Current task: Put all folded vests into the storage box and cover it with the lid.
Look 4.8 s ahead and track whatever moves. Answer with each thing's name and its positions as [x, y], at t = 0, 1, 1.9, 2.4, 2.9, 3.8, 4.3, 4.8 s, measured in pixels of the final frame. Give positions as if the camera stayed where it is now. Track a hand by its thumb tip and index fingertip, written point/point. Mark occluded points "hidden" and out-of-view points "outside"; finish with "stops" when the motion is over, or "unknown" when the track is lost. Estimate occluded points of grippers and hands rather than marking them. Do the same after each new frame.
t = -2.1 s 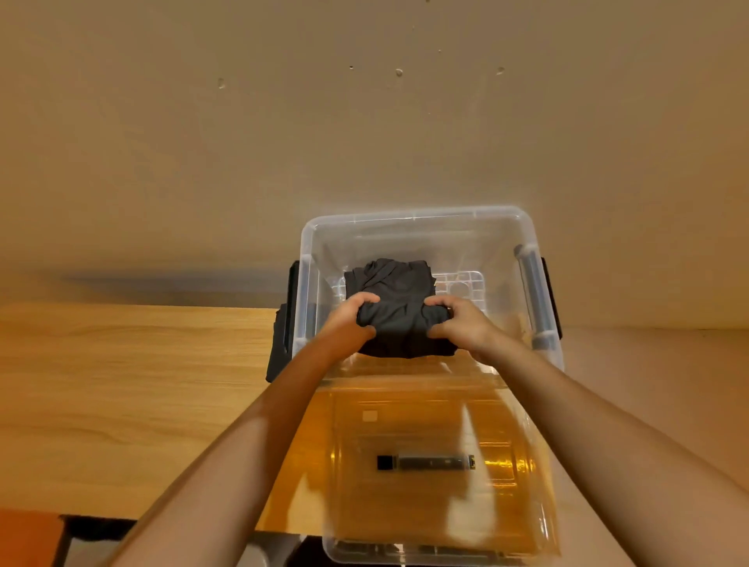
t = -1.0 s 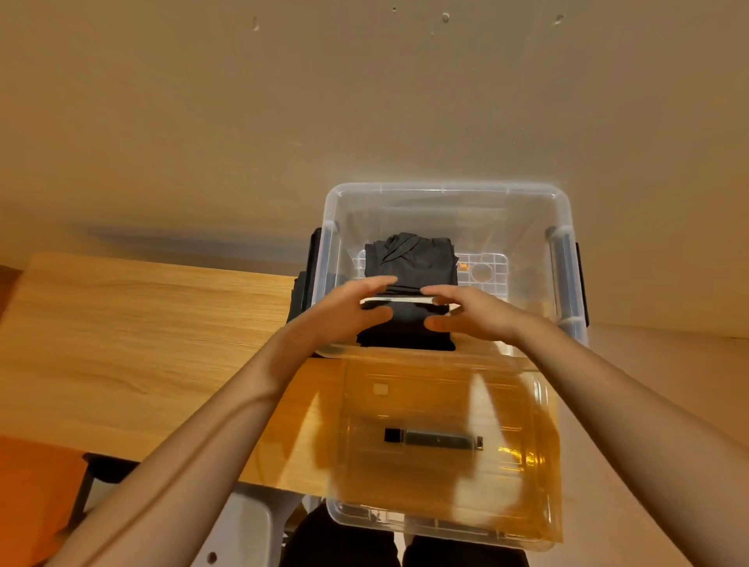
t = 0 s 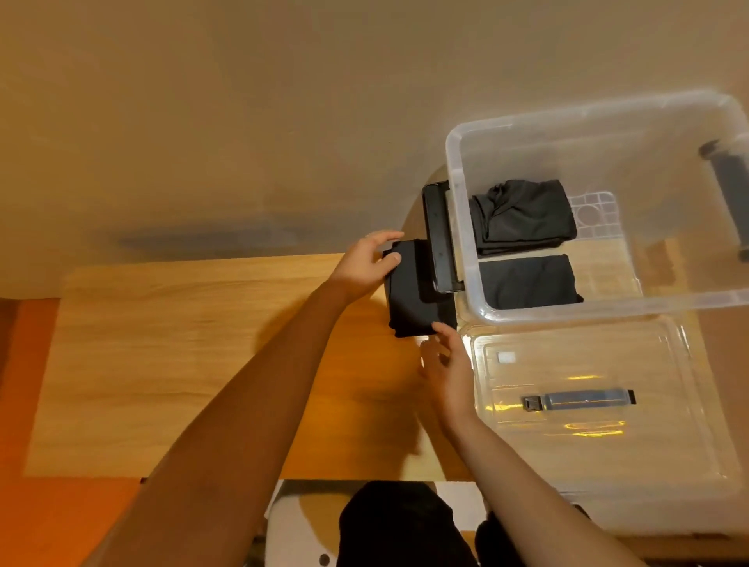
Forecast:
folded black vest: [413, 289] [417, 292] [372, 363] [354, 357] [368, 334] [653, 197] [548, 256] [535, 280]
left hand: [397, 255]/[401, 233] [422, 256]/[415, 237] [351, 361]/[334, 344] [324, 356]/[313, 334] [319, 342]/[280, 287] [582, 199]/[611, 161] [523, 272]/[526, 222] [507, 298]/[505, 255]
right hand: [428, 342]/[433, 325] [429, 327]/[448, 328] [400, 355]/[404, 351] [364, 338]/[366, 324] [416, 309]/[423, 247] [730, 178]/[707, 144] [584, 262]/[554, 228] [578, 293]/[542, 257]

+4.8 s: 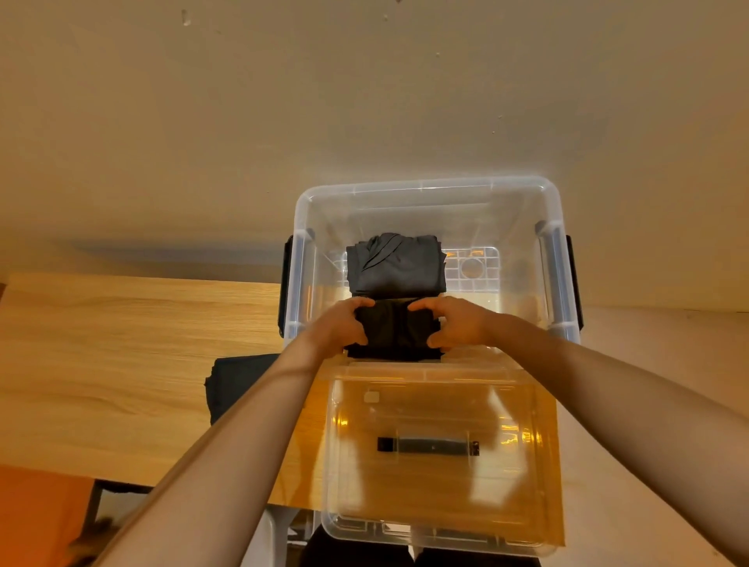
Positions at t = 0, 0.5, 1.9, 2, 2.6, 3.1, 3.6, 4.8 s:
folded black vest: [236, 381] [236, 381] [249, 389] [247, 389] [245, 389] [193, 387] [168, 372] [402, 310]
left hand: [360, 343]/[373, 301] [378, 329]/[379, 289] [230, 397]/[214, 361] [227, 394]/[215, 360] [217, 404]/[219, 366] [180, 385]/[180, 362] [164, 374]/[151, 331] [375, 321]/[376, 292]
right hand: [430, 344]/[409, 305] [429, 335]/[419, 296] [266, 413]/[275, 372] [259, 409]/[275, 368] [269, 401]/[269, 367] [190, 403]/[167, 363] [175, 387]/[153, 333] [436, 330]/[423, 290]

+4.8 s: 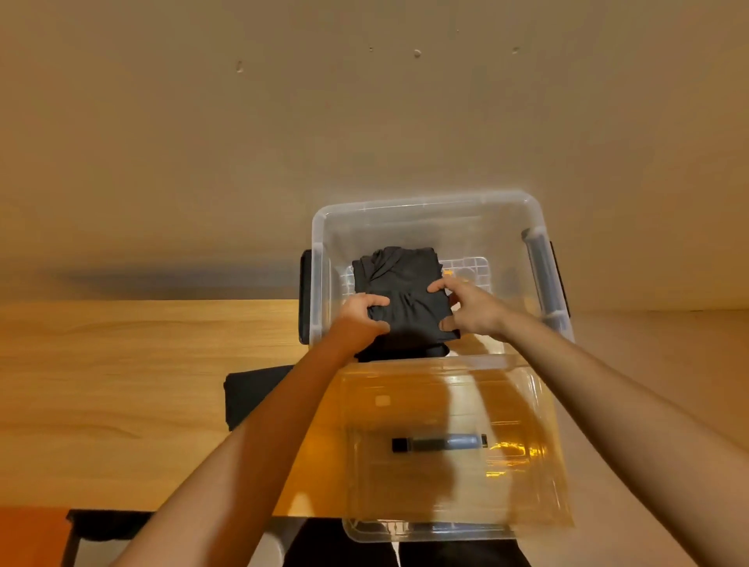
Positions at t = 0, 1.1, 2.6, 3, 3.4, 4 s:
folded black vest: [412, 313] [401, 325] [401, 325] [401, 325] [401, 325] hidden
folded black vest: [252, 392] [252, 392] [258, 400] [253, 398] [222, 404] [243, 344]
left hand: [388, 324]/[387, 298] [371, 333]/[382, 309] [234, 406]/[226, 369] [231, 400]/[222, 367] [193, 409]/[188, 376] [203, 348]/[190, 292]
right hand: [444, 329]/[429, 294] [423, 306]/[413, 288] [291, 398]/[288, 364] [291, 395]/[287, 365] [268, 397]/[263, 364] [308, 335]/[300, 283]

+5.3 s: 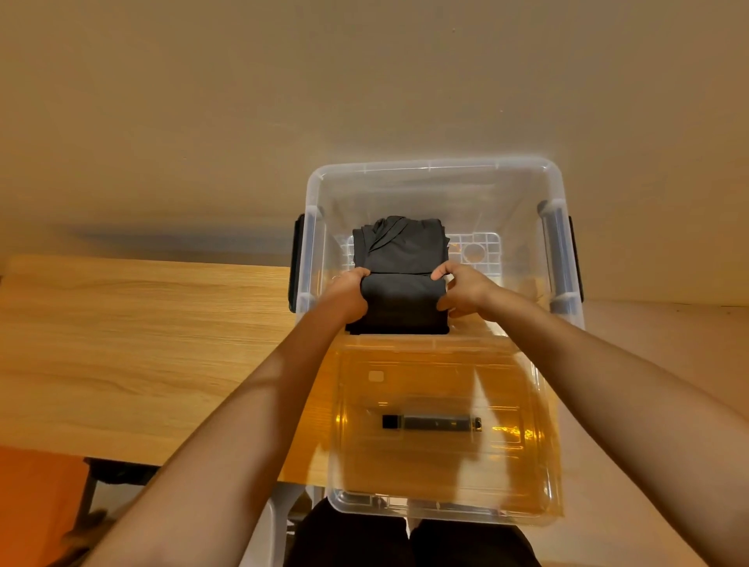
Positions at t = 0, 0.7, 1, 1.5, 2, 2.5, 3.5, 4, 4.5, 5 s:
clear plastic lid with handle: [437, 423] [437, 423] [437, 423] [437, 423] [433, 432] [396, 469] [391, 295] [401, 135] [405, 216] [428, 254]
left hand: [361, 306]/[371, 268] [347, 329]/[360, 297] [312, 388]/[330, 362] [314, 443]/[320, 417] [335, 455]/[334, 428] [283, 507]/[289, 487] [51, 317]/[104, 274] outside/[83, 126] [199, 208]/[198, 136] [292, 241]/[277, 191]
right hand: [440, 308]/[433, 281] [440, 308]/[426, 286] [447, 391]/[439, 358] [533, 460]/[528, 443] [545, 452]/[559, 420] [537, 465]/[542, 439] outside/[713, 302] outside/[736, 180] [639, 226]/[649, 168] [570, 264]/[591, 218]

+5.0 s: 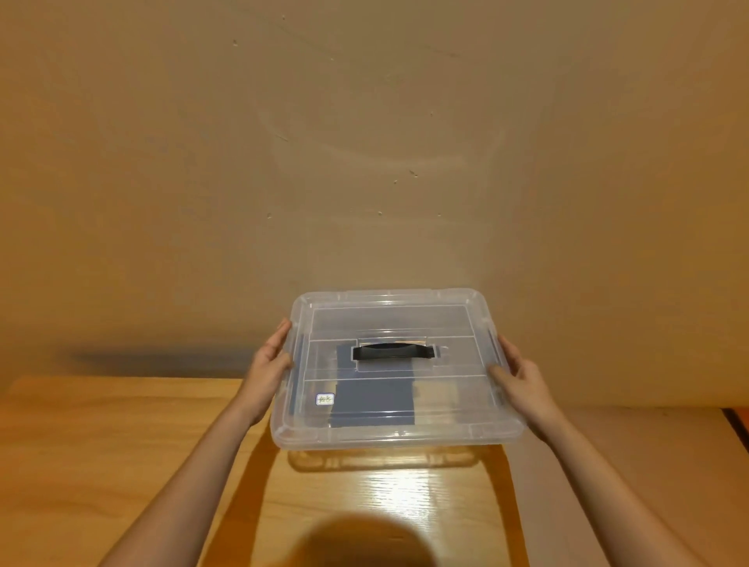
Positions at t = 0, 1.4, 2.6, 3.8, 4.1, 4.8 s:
clear plastic lid with handle: [394, 360] [392, 392] [394, 455] stops
clear plastic storage box: [394, 386] [390, 411] [393, 470] stops
left hand: [300, 353]/[290, 319] [307, 384]/[303, 369] [297, 444]/[271, 423] [295, 445]/[286, 433] [292, 444]/[287, 437] [316, 454]/[296, 417]
right hand: [487, 364]/[497, 334] [483, 406]/[497, 374] [497, 465]/[513, 434] [493, 460]/[526, 441] [492, 459]/[528, 441] [492, 459]/[515, 447]

